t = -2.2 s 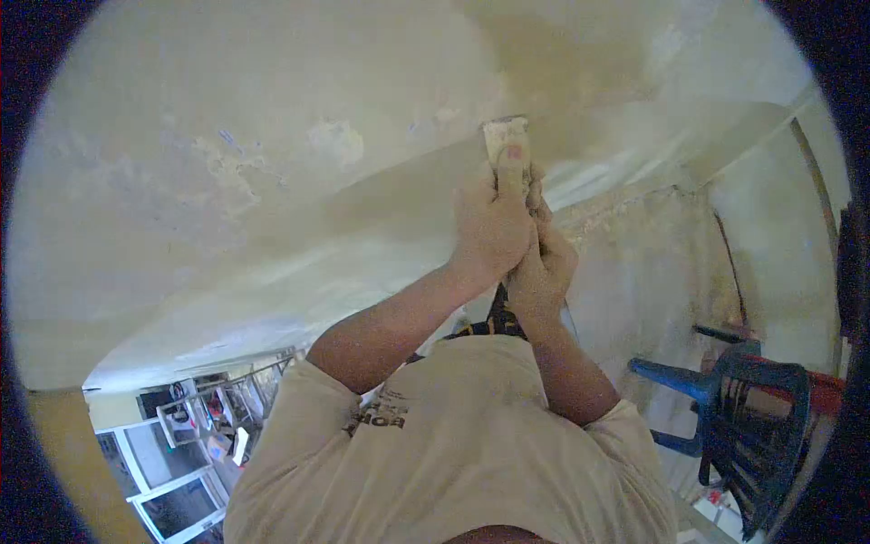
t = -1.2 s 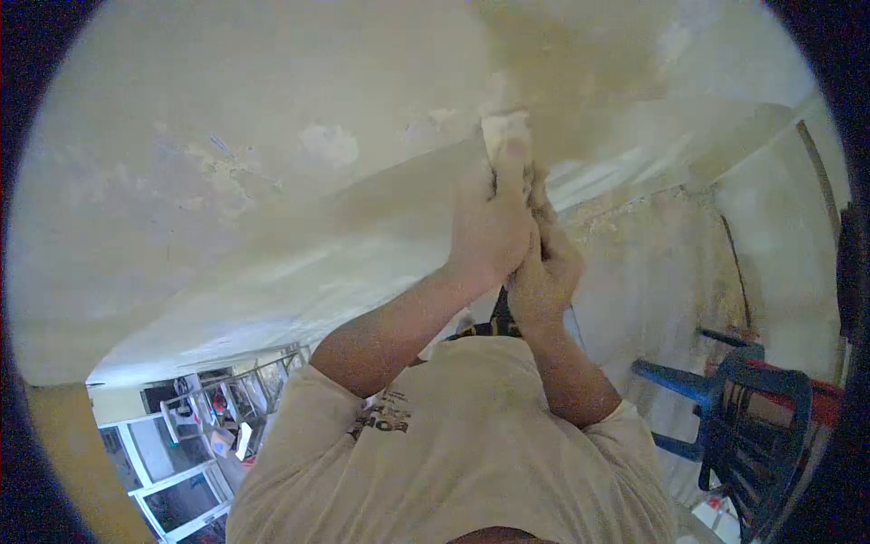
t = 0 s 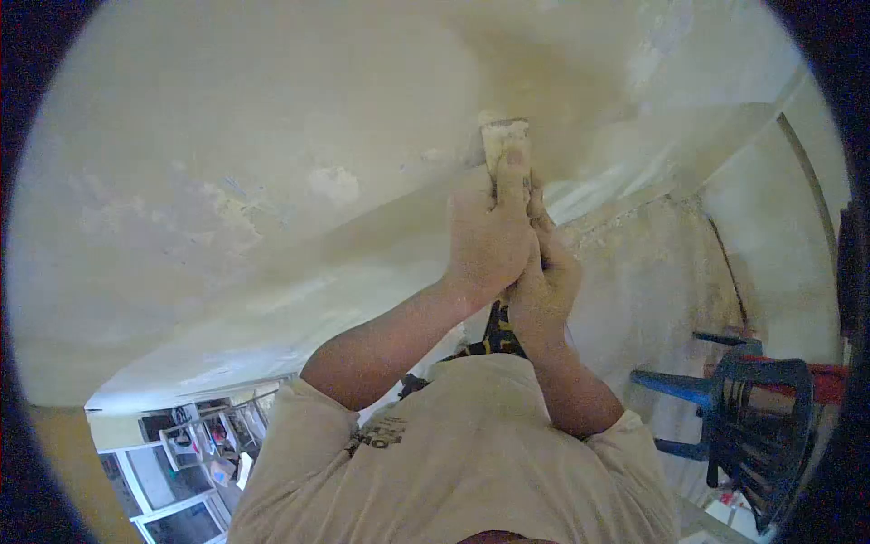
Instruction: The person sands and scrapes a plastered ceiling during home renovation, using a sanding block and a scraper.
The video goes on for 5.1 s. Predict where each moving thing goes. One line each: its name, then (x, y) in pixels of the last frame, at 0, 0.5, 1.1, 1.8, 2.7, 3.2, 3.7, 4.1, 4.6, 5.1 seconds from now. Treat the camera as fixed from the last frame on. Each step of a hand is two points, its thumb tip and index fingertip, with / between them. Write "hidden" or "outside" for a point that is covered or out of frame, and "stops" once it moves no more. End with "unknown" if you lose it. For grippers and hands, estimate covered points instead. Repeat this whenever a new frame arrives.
plaster-covered scraper: (514, 184) (517, 187) (520, 179) (535, 218) (567, 165) (581, 171) (595, 175) (606, 164) (601, 161) (590, 159)
left hand: (519, 148)/(528, 189) (517, 138)/(541, 185) (526, 140)/(547, 179) (476, 267)/(488, 245) (373, 387)/(368, 376) (363, 346)/(360, 333) (505, 316)/(527, 297) (608, 174)/(637, 152) (602, 170)/(627, 136) (596, 173)/(617, 141)
right hand: (522, 212)/(518, 184) (525, 222)/(534, 186) (529, 212)/(520, 199) (542, 237)/(530, 222) (575, 180)/(567, 158) (589, 184)/(585, 162) (603, 187)/(599, 163) (612, 180)/(599, 177) (599, 189)/(600, 166) (587, 193)/(591, 167)

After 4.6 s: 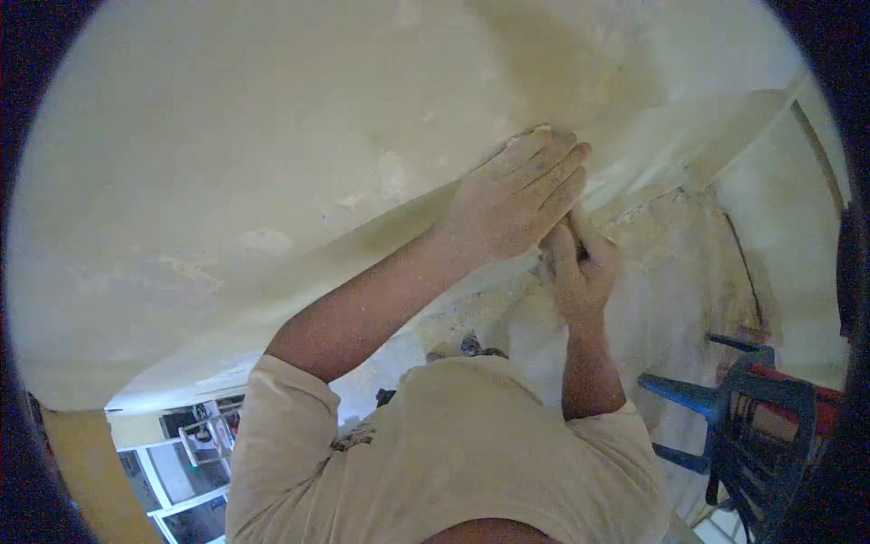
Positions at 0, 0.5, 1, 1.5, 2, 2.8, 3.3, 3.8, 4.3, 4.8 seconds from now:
plaster-covered scraper: (553, 194) (541, 193) (510, 182) (463, 212) (527, 201) (533, 200) (542, 206) (552, 214) (552, 217) (547, 238)
left hand: (552, 206)/(580, 167) (542, 211)/(567, 174) (515, 206)/(526, 174) (475, 221)/(487, 198) (529, 230)/(547, 199) (534, 218)/(547, 196) (549, 221)/(560, 207) (556, 230)/(568, 215) (558, 232)/(570, 216) (551, 246)/(563, 231)
right hand: (551, 224)/(557, 196) (539, 229)/(547, 199) (507, 223)/(518, 193) (466, 251)/(478, 222) (520, 244)/(531, 214) (528, 232)/(539, 212) (535, 238)/(546, 217) (546, 242)/(555, 224) (549, 242)/(556, 226) (551, 253)/(548, 234)

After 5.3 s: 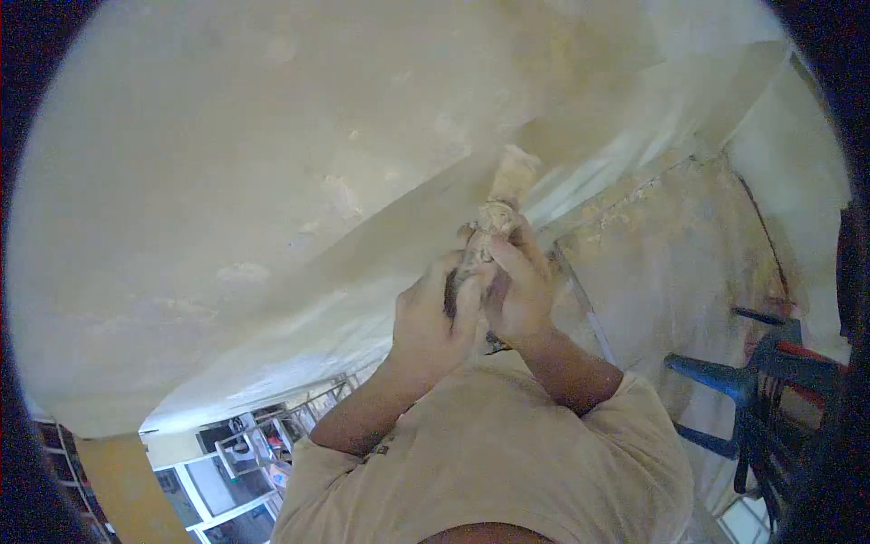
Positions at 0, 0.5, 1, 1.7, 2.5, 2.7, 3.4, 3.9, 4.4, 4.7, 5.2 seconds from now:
plaster-covered scraper: (493, 226) (466, 219) (493, 206) (502, 230) (507, 230) (507, 227) (472, 242) (519, 199) (525, 171) (513, 176) (541, 137)
left hand: (483, 282)/(464, 257) (464, 284)/(425, 264) (498, 289)/(443, 265) (507, 316)/(457, 288) (514, 312)/(464, 286) (508, 314)/(463, 278) (476, 301)/(458, 276) (470, 313)/(469, 300) (487, 274)/(498, 242) (514, 172)/(546, 122) (561, 146)/(573, 109)
right hand: (505, 229)/(485, 215) (496, 163)/(465, 188) (525, 147)/(490, 172) (530, 175)/(504, 206) (543, 169)/(510, 200) (541, 170)/(503, 204) (473, 265)/(453, 249) (530, 248)/(534, 184) (542, 222)/(539, 163) (529, 228)/(531, 164) (549, 196)/(553, 136)

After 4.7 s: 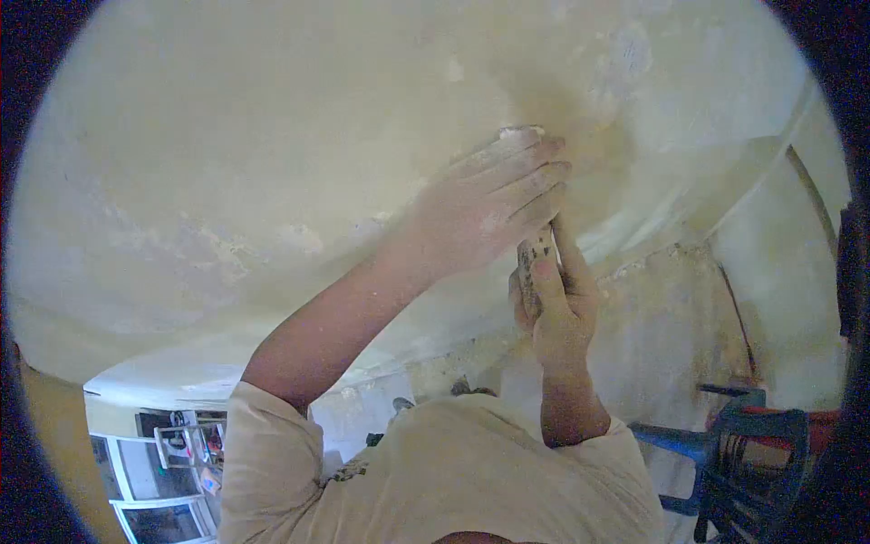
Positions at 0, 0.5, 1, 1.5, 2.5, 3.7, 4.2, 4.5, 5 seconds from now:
plaster-covered scraper: (533, 218) (557, 195) (561, 199) (545, 183) (454, 265) (451, 272) (418, 294) (400, 298) (368, 306)
left hand: (535, 215)/(563, 185) (569, 203)/(581, 180) (577, 201)/(589, 178) (554, 171)/(568, 144) (460, 259)/(470, 245) (460, 278)/(468, 246) (428, 283)/(436, 264) (418, 292)/(421, 271) (371, 305)/(376, 286)
right hand: (539, 254)/(543, 214) (557, 233)/(563, 197) (568, 238)/(573, 200) (548, 225)/(560, 179) (442, 308)/(468, 259) (446, 314)/(472, 270) (415, 326)/(438, 277) (401, 335)/(422, 283) (377, 344)/(405, 297)

